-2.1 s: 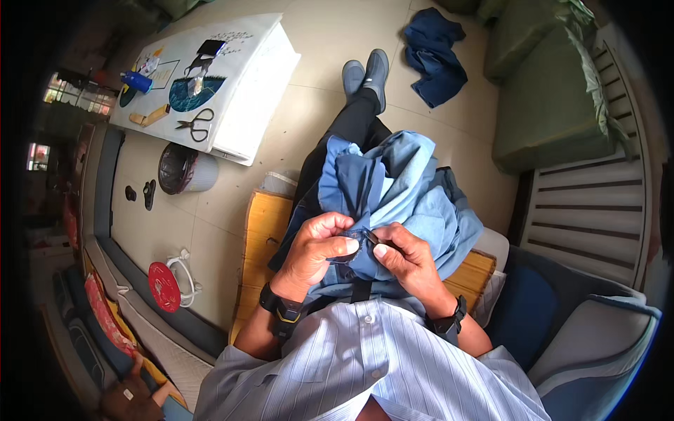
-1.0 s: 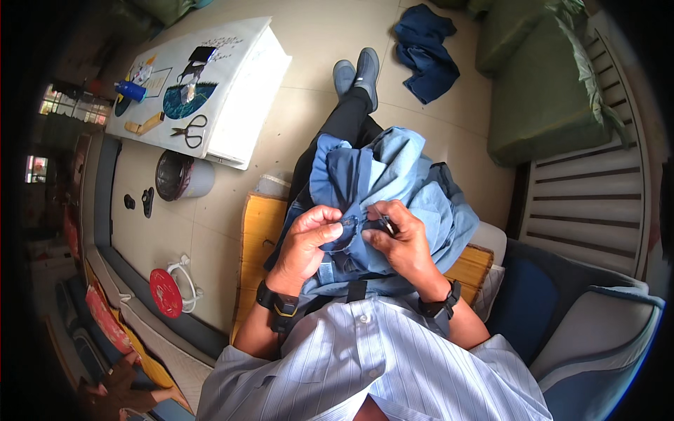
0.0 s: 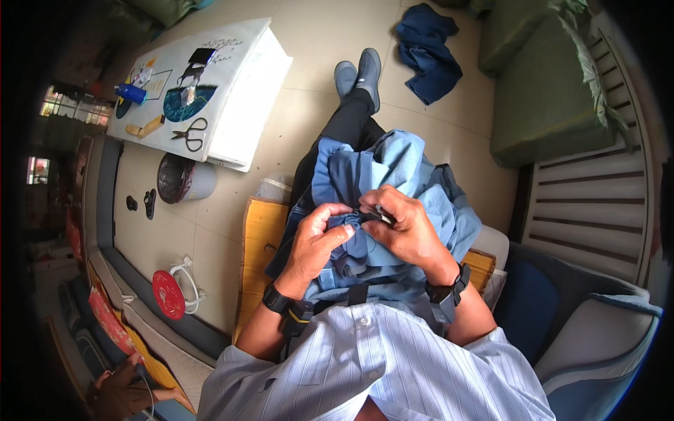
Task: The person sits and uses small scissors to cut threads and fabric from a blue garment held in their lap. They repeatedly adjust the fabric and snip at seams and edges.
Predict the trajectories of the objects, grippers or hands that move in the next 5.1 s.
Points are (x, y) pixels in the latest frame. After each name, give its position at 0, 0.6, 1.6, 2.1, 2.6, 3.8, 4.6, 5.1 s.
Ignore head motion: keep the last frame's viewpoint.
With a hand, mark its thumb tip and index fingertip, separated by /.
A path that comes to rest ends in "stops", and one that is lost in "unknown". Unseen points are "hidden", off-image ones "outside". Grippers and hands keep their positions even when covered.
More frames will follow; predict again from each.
light blue denim garment: (388, 181) (373, 200) (379, 203) (380, 203) (381, 201) (379, 201) (375, 209) (383, 209)
small black thread snips: (383, 215) (393, 195) (410, 196) (389, 228) (386, 228) (390, 220) (402, 234) (424, 226)
left hand: (351, 229)/(352, 213) (352, 234)/(353, 216) (362, 231)/(359, 221) (361, 233)/(358, 222) (364, 238)/(360, 224) (364, 238)/(361, 225) (292, 215)/(293, 216) (366, 232)/(366, 225)
right hand: (371, 226)/(365, 206) (381, 209)/(378, 199) (391, 210)/(390, 201) (391, 238)/(392, 228) (384, 238)/(388, 226) (390, 229)/(391, 220) (397, 246)/(402, 233) (408, 239)/(407, 231)

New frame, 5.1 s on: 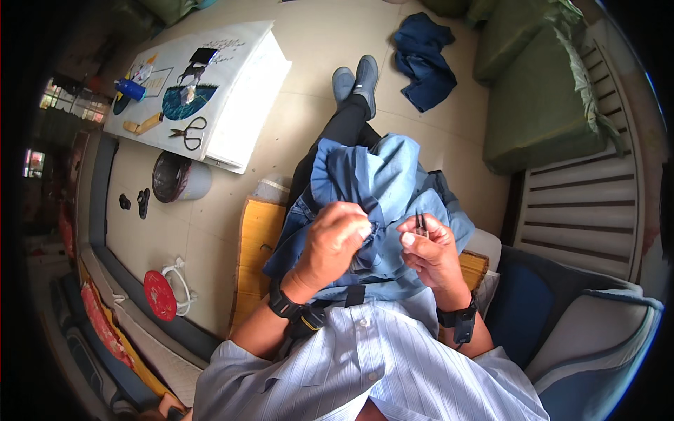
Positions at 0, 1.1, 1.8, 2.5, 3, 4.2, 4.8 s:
small black thread snips: (421, 225) (396, 229) (421, 214) (437, 200) (430, 201) (446, 278) (422, 303)
left hand: (365, 231)/(365, 224) (321, 210)/(325, 198) (363, 253)/(356, 237) (371, 182)/(354, 160) (322, 160)/(322, 142) (333, 249)/(335, 242) (349, 246)/(349, 203)
right hand: (406, 238)/(404, 230) (375, 240)/(379, 228) (399, 228)/(403, 219) (429, 202)/(430, 202) (418, 214)/(422, 206) (442, 289)/(443, 285) (419, 315)/(416, 308)

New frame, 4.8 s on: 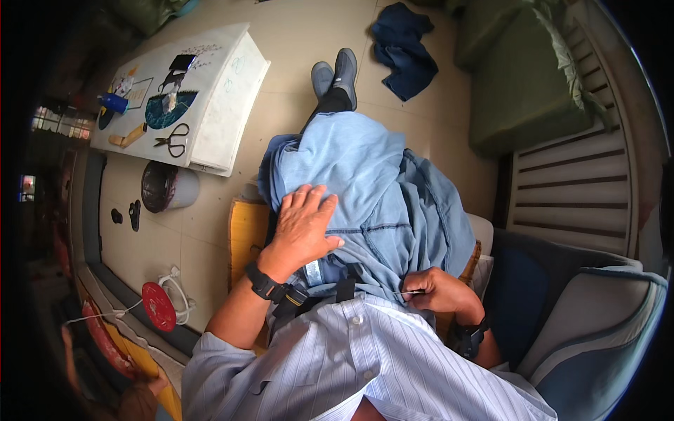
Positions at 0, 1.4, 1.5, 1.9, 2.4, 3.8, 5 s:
light blue denim garment: (371, 205) (353, 210) (352, 210) (344, 205) (354, 196) (328, 211) (353, 173)
small black thread snips: (415, 293) (434, 268) (434, 241) (367, 229) (367, 256) (353, 163) (347, 194)
left hand: (336, 240)/(333, 197) (305, 248)/(293, 225) (305, 245)/(293, 223) (293, 244)/(282, 226) (307, 188)/(289, 180) (262, 215)/(265, 204) (300, 219)/(293, 216)
right hand: (413, 305)/(410, 298) (421, 278)/(426, 280) (422, 254)/(425, 259) (357, 243)/(361, 244) (363, 274)/(358, 263) (336, 177)/(350, 179) (330, 216)/(336, 208)

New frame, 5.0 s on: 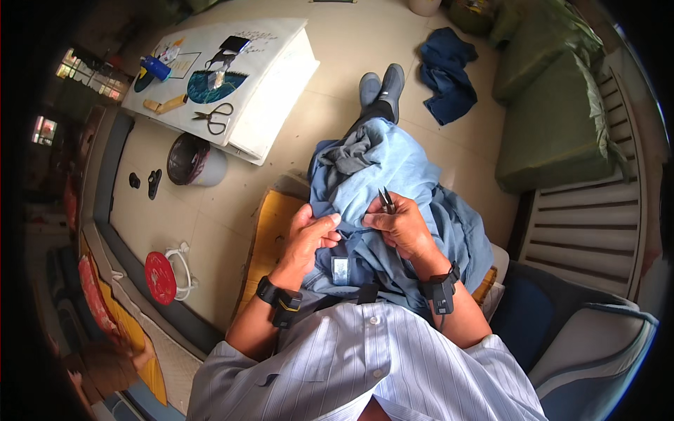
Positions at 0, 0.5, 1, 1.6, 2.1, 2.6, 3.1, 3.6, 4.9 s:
light blue denim garment: (395, 184) (397, 185) (400, 188) (399, 189) (401, 187) (396, 201) (393, 209) stops
small black thread snips: (386, 202) (381, 199) (374, 206) (370, 206) (392, 200) (387, 219) (371, 239) (366, 239) (365, 238)
left hand: (336, 218)/(328, 214) (347, 229)/(344, 217) (345, 230)/(338, 222) (346, 220)/(337, 220) (334, 222)/(328, 216) (360, 225)/(356, 221) (348, 228)/(347, 232) (349, 229)/(349, 234) (351, 231)/(349, 237)
right hand: (367, 220)/(374, 214) (364, 218)/(369, 209) (360, 226)/(363, 211) (361, 226)/(361, 212) (374, 221)/(375, 207) (387, 230)/(377, 227) (377, 242)/(371, 246) stops

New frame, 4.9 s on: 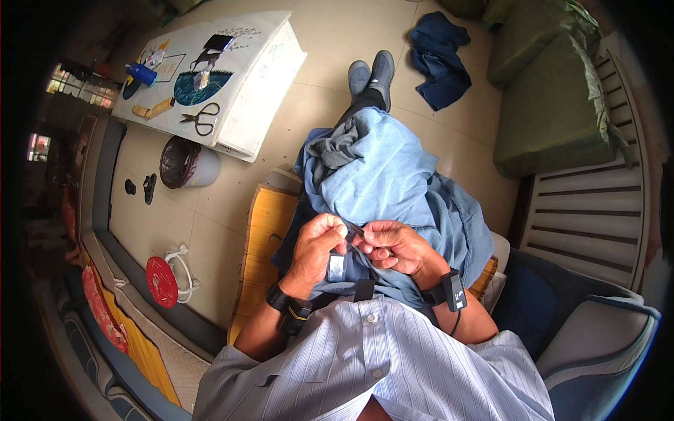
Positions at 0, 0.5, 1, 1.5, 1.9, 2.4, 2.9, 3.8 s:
light blue denim garment: (388, 204) (385, 202) (399, 192) (365, 203) (375, 201) (392, 214) (393, 216) (400, 218)
small black thread snips: (359, 234) (373, 232) (352, 190) (395, 174) (405, 181) (432, 188) (441, 190) (472, 210)
left hand: (344, 226)/(342, 233) (301, 226)/(300, 226) (317, 206)/(317, 202) (320, 207)/(316, 203) (318, 207)/(325, 192) (346, 226)/(351, 213) (312, 209)/(314, 213) (368, 203)/(370, 203)
right hand: (368, 234)/(362, 242) (378, 241)/(370, 238) (334, 196)/(352, 197) (375, 182)/(387, 188) (391, 191)/(403, 197) (409, 196)/(414, 184) (418, 204)/(424, 192) (457, 215)/(457, 210)

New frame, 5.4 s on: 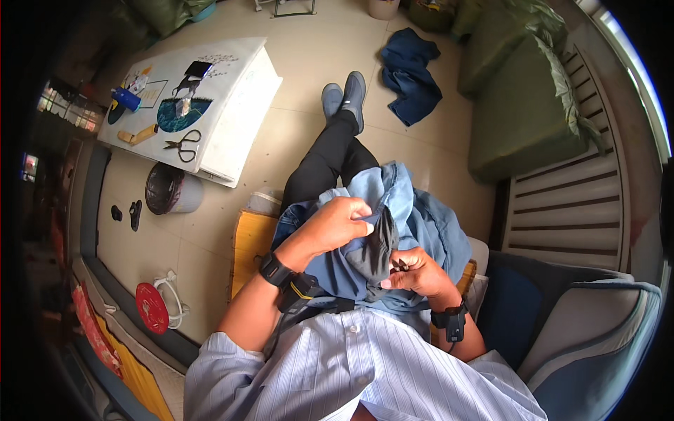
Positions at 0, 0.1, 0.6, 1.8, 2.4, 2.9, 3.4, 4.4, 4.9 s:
light blue denim garment: (384, 234) (385, 234) (379, 232) (378, 231) (376, 222) (374, 222) (373, 222) stops
small black thread snips: (400, 265) (402, 266) (407, 226) hidden (392, 244) (384, 249) (381, 254) (363, 239) (354, 246)
left hand: (370, 226)/(366, 214) (371, 228)/(367, 220) (358, 213)/(356, 213) (354, 243)/(357, 236) (344, 245)/(344, 239) (348, 231)/(353, 226) (361, 249)/(359, 243) (338, 256)/(331, 248) (337, 254)/(333, 246)
right hand: (381, 283)/(398, 277) (386, 283)/(399, 278) (385, 241)/(391, 236) (369, 284)/(368, 275) (372, 250)/(379, 251) (367, 254)/(369, 253) (367, 257)/(367, 255) (366, 250)/(362, 237) (356, 260)/(356, 241)

